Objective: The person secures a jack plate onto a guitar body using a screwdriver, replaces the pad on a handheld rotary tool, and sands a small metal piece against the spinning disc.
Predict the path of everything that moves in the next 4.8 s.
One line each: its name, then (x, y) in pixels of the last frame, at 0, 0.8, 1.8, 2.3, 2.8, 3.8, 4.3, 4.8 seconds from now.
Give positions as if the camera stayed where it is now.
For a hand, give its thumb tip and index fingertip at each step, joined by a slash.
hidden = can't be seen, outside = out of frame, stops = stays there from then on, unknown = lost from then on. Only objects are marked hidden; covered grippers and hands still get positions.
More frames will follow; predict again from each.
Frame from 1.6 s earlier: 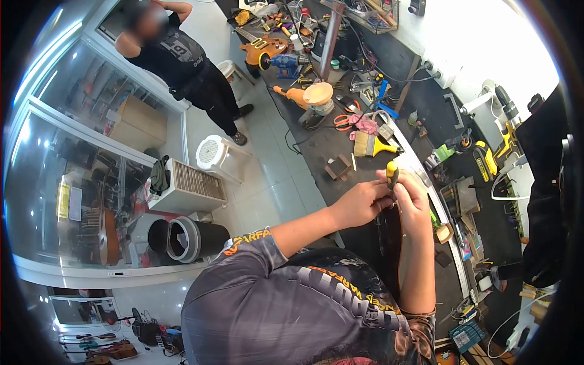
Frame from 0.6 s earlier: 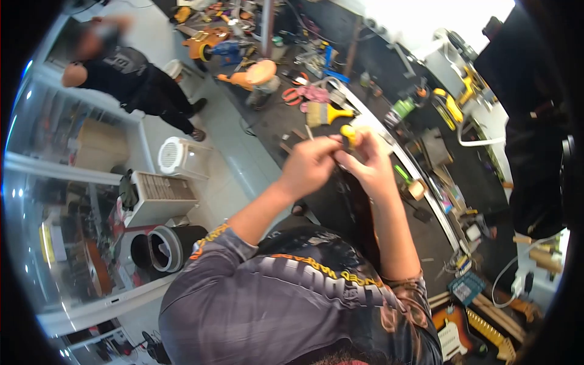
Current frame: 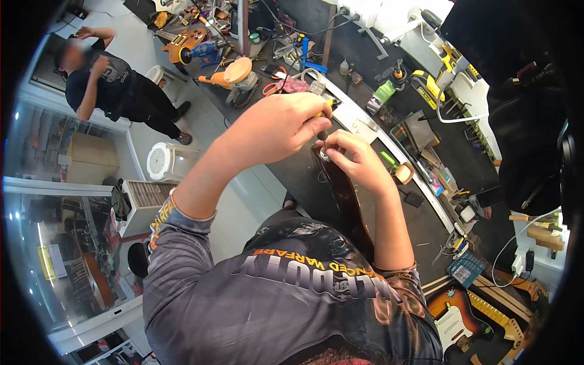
yellow and black screwdriver: (325, 120) (319, 117) (328, 112) (315, 121) (352, 167) (426, 284) (354, 208) (305, 161)
dark red-brown electric guitar: (345, 199) (347, 196) (345, 198) (342, 197) (343, 197) (343, 198) (334, 184) (325, 180)
left hand: (322, 126)/(322, 116) (311, 132)/(304, 115) (318, 137)/(316, 129) (308, 124)/(305, 122) (312, 234)/(340, 258) (441, 324)/(435, 312) (284, 233)/(308, 228) (303, 180)/(306, 176)
right hand: (327, 153)/(323, 147) (326, 157)/(332, 152) (325, 156)/(332, 152) (326, 161)/(329, 151) (319, 171)/(322, 158) (324, 184)/(325, 159) (327, 180)/(338, 156) (318, 178)/(336, 154)

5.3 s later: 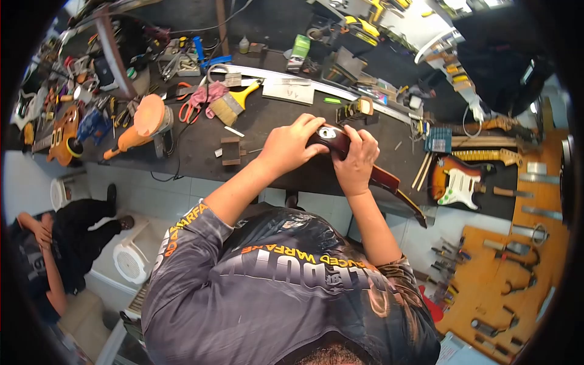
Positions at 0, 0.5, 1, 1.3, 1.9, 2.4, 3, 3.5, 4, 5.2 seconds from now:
yellow and black screwdriver: (260, 150) (305, 130) (300, 129) (300, 130) hidden hidden hidden hidden hidden (412, 155)
dark red-brown electric guitar: (351, 157) (348, 151) (348, 159) (356, 160) (368, 172) (357, 180) (363, 192) (377, 201) (435, 212) (423, 210)
left hand: (327, 151)/(321, 122) (318, 140)/(328, 122) (312, 140)/(327, 120) (314, 140)/(325, 119) (330, 158)/(346, 132) (322, 175)/(336, 151) (275, 188)/(286, 164) (303, 193)/(311, 173) (349, 184)/(359, 175) (389, 211)/(395, 188)
right hand: (335, 151)/(346, 127) (335, 153)/(348, 129) (312, 157)/(350, 131) (289, 194)/(283, 178) (330, 238)/(327, 237) (398, 191)/(387, 186) (421, 190)/(418, 190) (458, 216)/(456, 213) (471, 219)/(473, 219) (451, 203)/(454, 196)

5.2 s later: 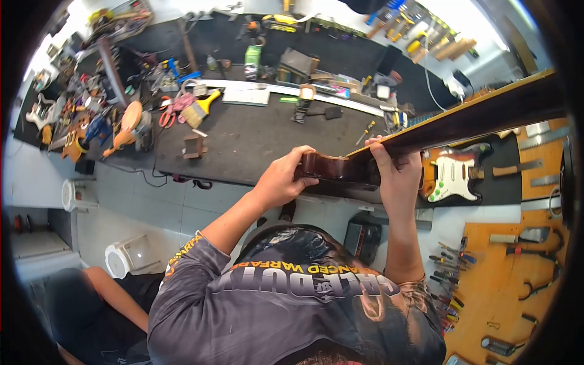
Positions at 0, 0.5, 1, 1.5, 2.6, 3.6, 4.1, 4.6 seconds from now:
dark red-brown electric guitar: (347, 170) (275, 154) (264, 149) (268, 149) (262, 145) (267, 139) (273, 139) (278, 130)
left hand: (314, 181)/(313, 151) (229, 169)/(220, 142) (218, 157)/(207, 138) (245, 173)/(231, 141) (205, 164)/(184, 140) (265, 168)/(249, 143) (261, 166)/(244, 128) (244, 148)/(230, 129)
right hand: (371, 145)/(380, 139) (249, 135)/(265, 126) (266, 137)/(263, 109) (281, 126)/(249, 100) (285, 116)/(260, 105) (292, 105)/(276, 101) (296, 97)/(283, 95) (307, 90)/(298, 82)

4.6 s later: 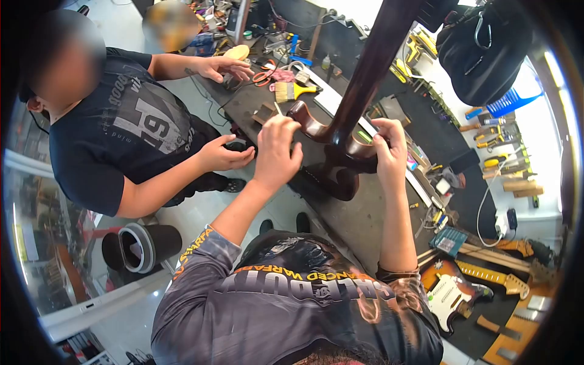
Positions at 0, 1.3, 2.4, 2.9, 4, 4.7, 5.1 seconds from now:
dark red-brown electric guitar: (336, 153) (310, 154) (316, 148) stops
left hand: (298, 146)/(298, 123) (260, 135)/(255, 118) (209, 239)/(206, 235) (209, 271)/(208, 268) (154, 198)/(158, 194) (120, 127)/(123, 124) (141, 140)/(138, 137)
right hand: (376, 137)/(373, 126) (326, 142)/(341, 129) (250, 204)/(242, 194) (209, 96)/(214, 76) (190, 212)/(193, 213) (145, 122)/(150, 120) (188, 113)/(194, 109)

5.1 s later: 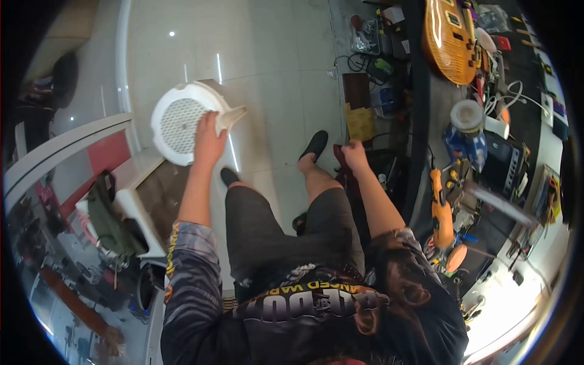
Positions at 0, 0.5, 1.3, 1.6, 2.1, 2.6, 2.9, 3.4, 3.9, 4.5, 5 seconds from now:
dirty orange waffle foam pad: hidden hidden hidden hidden hidden (412, 116) (387, 101) (326, 96) (348, 216) (429, 333) (438, 270)
left hand: (223, 130)/(215, 111) (227, 99)/(227, 82) (213, 96)/(211, 83) (203, 99)/(202, 86) (179, 123)/(178, 111) (213, 100)/(211, 88) (218, 100)/(219, 90) (235, 103)/(226, 88) (332, 192)/(384, 183) (413, 351)/(463, 300) (416, 279)/(461, 258)
right hand: (343, 145)/(350, 139) (392, 121)/(389, 122) (389, 119)/(389, 117) (395, 121)/(393, 113) (404, 124)/(407, 118) (414, 121)/(415, 122) (388, 108)/(391, 106) (343, 99)/(342, 90) (370, 214)/(382, 182) (381, 347)/(421, 333) (378, 288)/(386, 275)

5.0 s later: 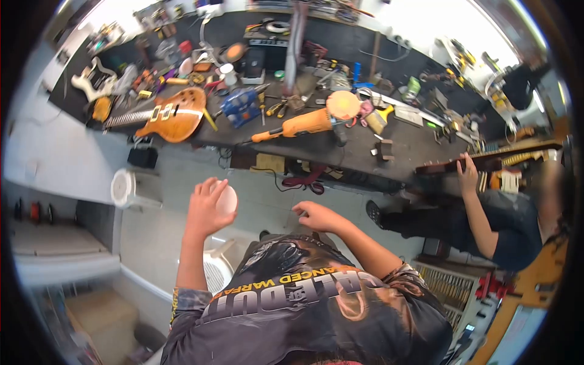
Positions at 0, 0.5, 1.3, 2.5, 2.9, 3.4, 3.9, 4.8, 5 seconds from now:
dirty orange waffle foam pad: (224, 199) (293, 147) (315, 138) hidden (307, 138) (342, 193) (371, 250) (347, 99) (349, 101)
light orange foam pad: (343, 105) (343, 104) (343, 100) (335, 64) (376, 192) (311, 347) outside hidden hidden
left hand: (232, 212)/(224, 179) (298, 161)/(296, 133) (319, 149)/(312, 121) (312, 156)/(318, 128) (310, 146)/(311, 128) (350, 196)/(358, 187) (381, 246)/(383, 235) (341, 114)/(351, 84) (344, 116)/(353, 87)
right hand: (302, 218)/(295, 207) (356, 102)/(358, 100) (352, 99)/(354, 104) (316, 98)/(321, 101) (364, 205)/(368, 206) (299, 344)/(301, 342) (357, 287)/(356, 280) (364, 130)/(369, 128) (377, 154)/(398, 144)

